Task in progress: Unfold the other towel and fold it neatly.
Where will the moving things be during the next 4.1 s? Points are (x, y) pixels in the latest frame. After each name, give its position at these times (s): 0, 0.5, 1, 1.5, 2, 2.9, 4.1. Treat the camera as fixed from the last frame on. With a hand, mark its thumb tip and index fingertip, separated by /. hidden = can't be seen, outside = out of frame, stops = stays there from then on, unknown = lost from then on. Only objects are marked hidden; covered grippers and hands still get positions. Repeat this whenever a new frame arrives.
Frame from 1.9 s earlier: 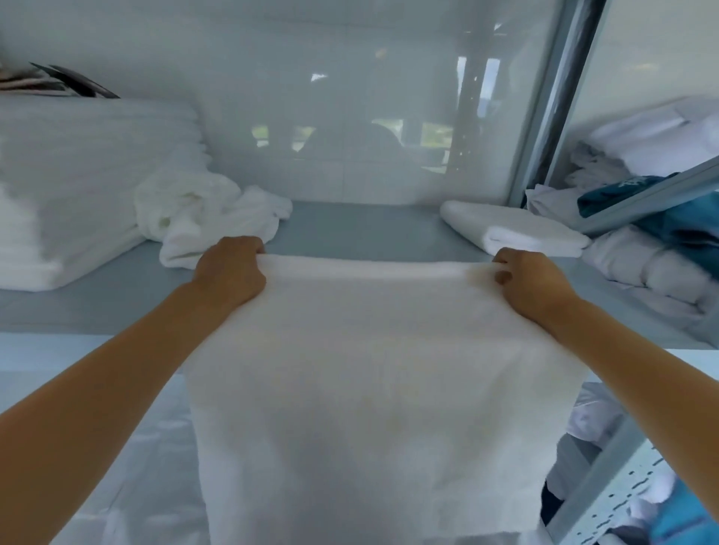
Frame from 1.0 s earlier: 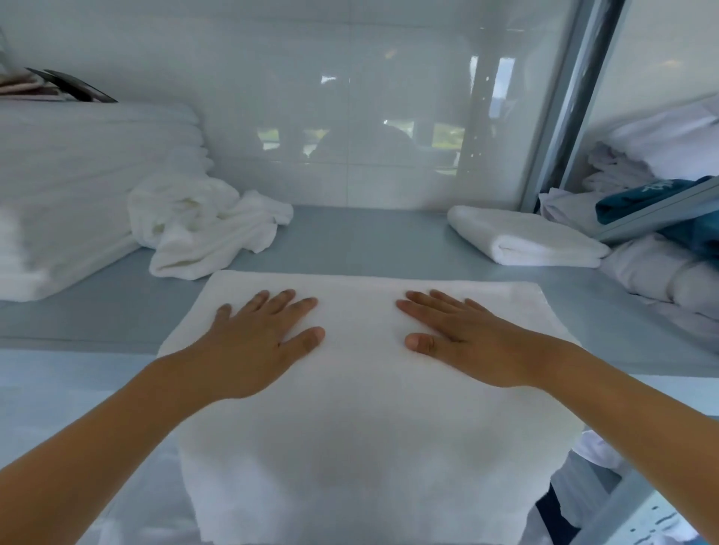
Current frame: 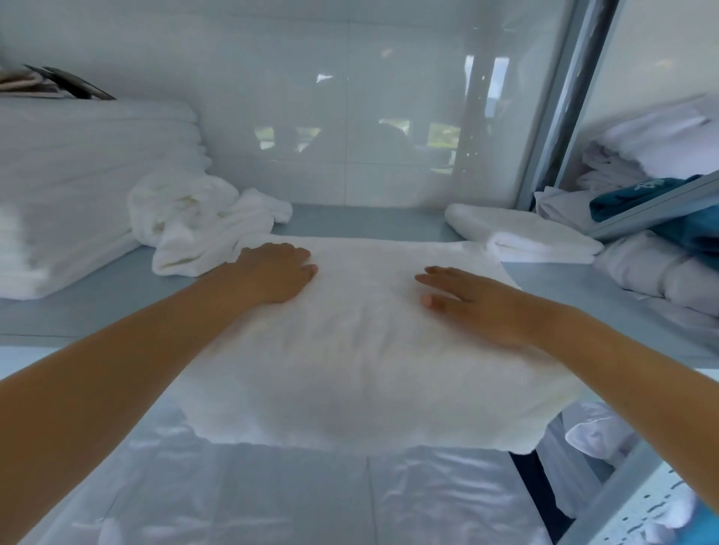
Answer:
white hand towel: (365, 331) (369, 322) (365, 295) (353, 298) (353, 296) (359, 300) (373, 334)
left hand: (317, 261)/(309, 250) (309, 315)/(313, 286) (312, 271)/(306, 255) (297, 333)/(310, 302) (320, 366)/(334, 324) (238, 386)/(252, 359) (296, 316)/(294, 307)
right hand: (425, 298)/(416, 274) (441, 307)/(431, 277) (422, 270)/(421, 253) (419, 334)/(397, 302) (421, 332)/(403, 303) (407, 368)/(383, 323) (487, 354)/(458, 307)

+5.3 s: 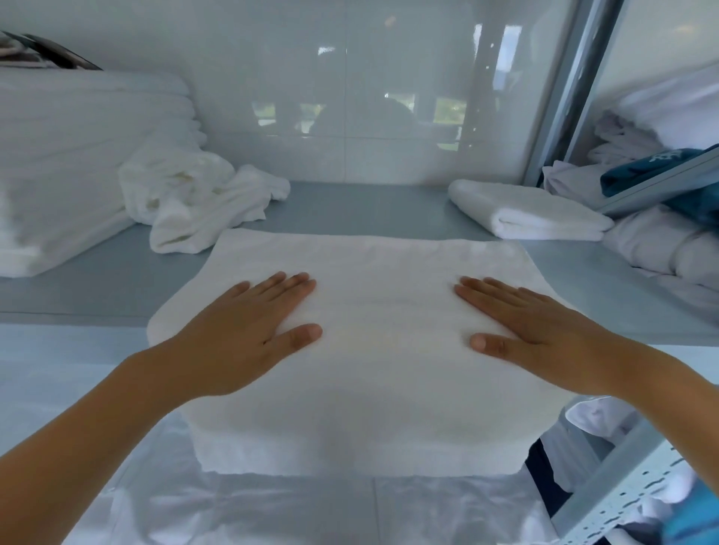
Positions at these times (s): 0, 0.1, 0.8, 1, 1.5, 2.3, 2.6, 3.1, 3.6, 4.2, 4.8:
white hand towel: (371, 337) (372, 337) (345, 342) (339, 345) (408, 431) outside (429, 424) (365, 326) (363, 296) (377, 278) (381, 283)
left hand: (313, 324)/(315, 275) (306, 338)/(306, 279) (279, 345)/(280, 294) (276, 351)/(272, 312) (222, 442)/(252, 414) outside/(292, 520) (232, 334)/(241, 312) (259, 249)/(264, 230) (236, 236)/(262, 223) (367, 280)/(361, 250) (376, 332)/(386, 293)
right hand: (474, 336)/(456, 282) (478, 352)/(462, 286) (474, 357)/(461, 291) (473, 358)/(466, 304) (666, 417)/(610, 393) outside (647, 320)/(622, 310) (503, 261)/(489, 254) (479, 246)/(466, 235) (415, 264)/(418, 240) (433, 350)/(406, 297)

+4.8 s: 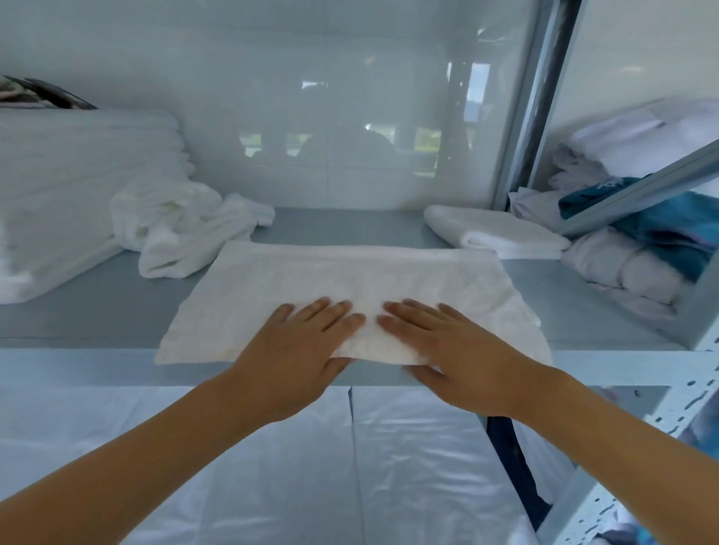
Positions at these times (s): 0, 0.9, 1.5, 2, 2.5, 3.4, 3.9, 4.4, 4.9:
white hand towel: (357, 301) (362, 264) (358, 285) (366, 295) (374, 300) (357, 298) (361, 299) (309, 314) (323, 317)
left hand: (352, 346)/(362, 310) (233, 230)/(264, 209) (234, 286)/(254, 284) (350, 291)/(354, 270) (345, 286)/(338, 270) (362, 287)/(361, 266) (300, 275)/(280, 254) (279, 289)/(235, 294) (321, 294)/(309, 266)
right hand: (406, 362)/(380, 313) (520, 216)/(483, 200) (526, 323)/(466, 295) (383, 305)/(375, 282) (455, 275)/(448, 268) (396, 285)/(388, 267) (438, 276)/(447, 260) (326, 295)/(348, 267) (345, 291)/(345, 258)

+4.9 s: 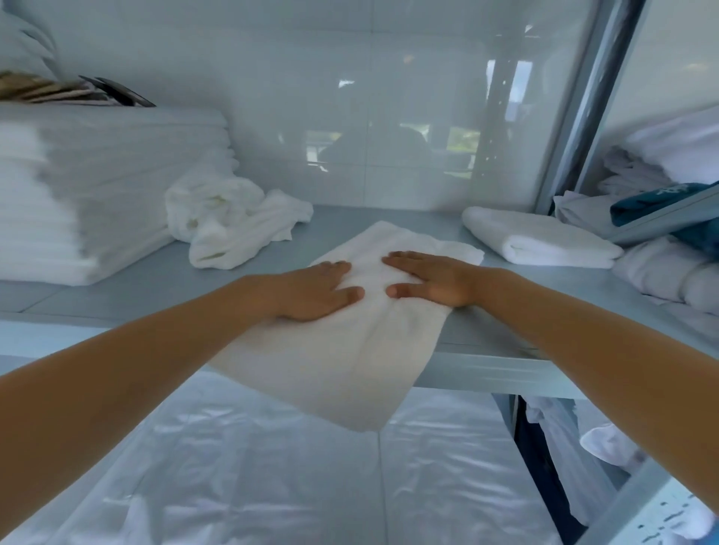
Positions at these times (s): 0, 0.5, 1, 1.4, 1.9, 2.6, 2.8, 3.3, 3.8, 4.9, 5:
white hand towel: (362, 315) (382, 330) (385, 356) (370, 357) (371, 366) outside outside (513, 500) (415, 330) (394, 271) (407, 277)
left hand: (362, 292)/(350, 264) (367, 283)/(367, 263) (348, 312)/(355, 285) (344, 364)/(347, 312) (348, 382)/(345, 317) (461, 544)/(432, 486) outside (440, 416)/(410, 366) (353, 253)/(342, 242) (372, 286)/(376, 274) (381, 292)/(399, 263)
right hand: (386, 290)/(386, 257) (395, 287)/(392, 266) (405, 319)/(391, 289) (405, 372)/(395, 311) (405, 383)/(401, 308) (623, 512)/(613, 466) outside/(681, 512) (558, 385)/(544, 353) (449, 256)/(445, 243) (405, 314)/(402, 275) (431, 313)/(421, 277)

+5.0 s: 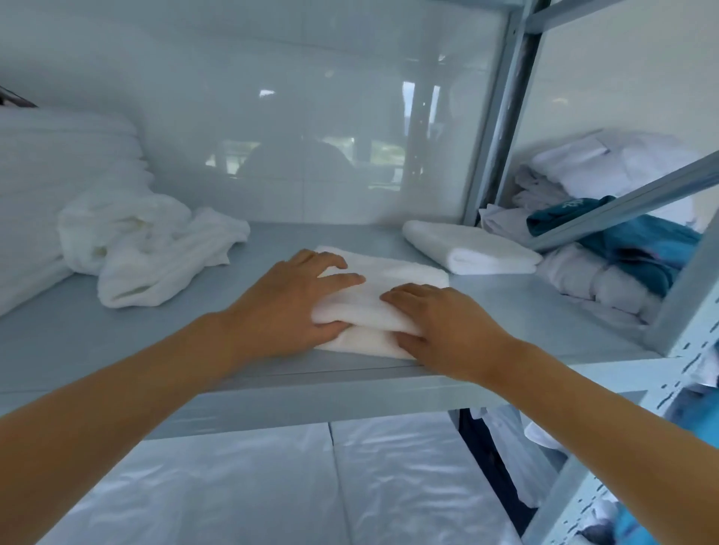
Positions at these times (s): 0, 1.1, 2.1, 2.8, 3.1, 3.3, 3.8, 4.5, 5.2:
white hand towel: (373, 301) (358, 299) (362, 280) (350, 284) (346, 285) (363, 263) (473, 230) (475, 252) (473, 252)
folded white towel: (470, 247) (470, 247) (475, 248) (479, 279) stops
left hand: (344, 318)/(359, 285) (339, 288)/(334, 271) (383, 320)/(389, 282) (321, 273)/(298, 262) (307, 273)/(296, 253) (325, 243)/(310, 218) (444, 211)/(425, 189) (451, 241)/(426, 240) (284, 217)/(262, 197)
right hand: (398, 336)/(382, 298) (348, 291)/(347, 271) (457, 265)/(456, 263) (372, 269)/(388, 274) (374, 272)/(390, 257) (387, 245)/(399, 218) (499, 211)/(508, 185) (501, 238)/(505, 240) (341, 213)/(345, 191)

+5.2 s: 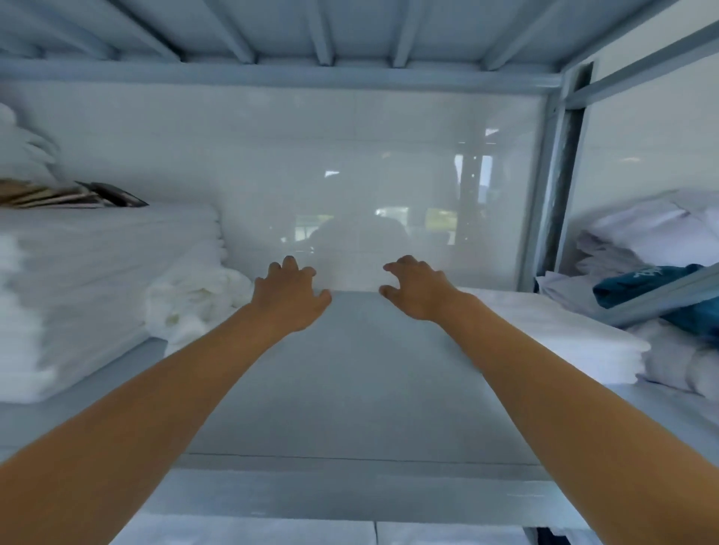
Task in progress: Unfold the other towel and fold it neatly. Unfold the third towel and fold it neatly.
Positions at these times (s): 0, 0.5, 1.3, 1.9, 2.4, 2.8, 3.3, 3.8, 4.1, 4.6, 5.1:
crumpled white towel: (197, 306) (247, 312) (312, 364) (343, 387) (321, 381) (351, 374) (372, 418) (356, 428) (362, 420) (399, 343) (392, 392)
left hand: (328, 291)/(310, 271) (223, 353)/(228, 330) (210, 419)/(241, 387) (309, 341)/(300, 311) (274, 318)/(274, 292) (276, 302)/(277, 290) (277, 331)/(279, 303) (269, 397)/(268, 359) (239, 412)/(249, 402) (163, 318)/(188, 309) (290, 379)/(308, 372)
right hand: (382, 286)/(387, 265) (247, 319)/(256, 289) (301, 341)/(299, 314) (312, 325)/(319, 300) (345, 291)/(344, 278) (372, 309)/(392, 299) (372, 327)/(411, 325) (301, 375)/(308, 356) (327, 357)/(311, 357) (422, 288)/(419, 293) (389, 371)/(372, 348)

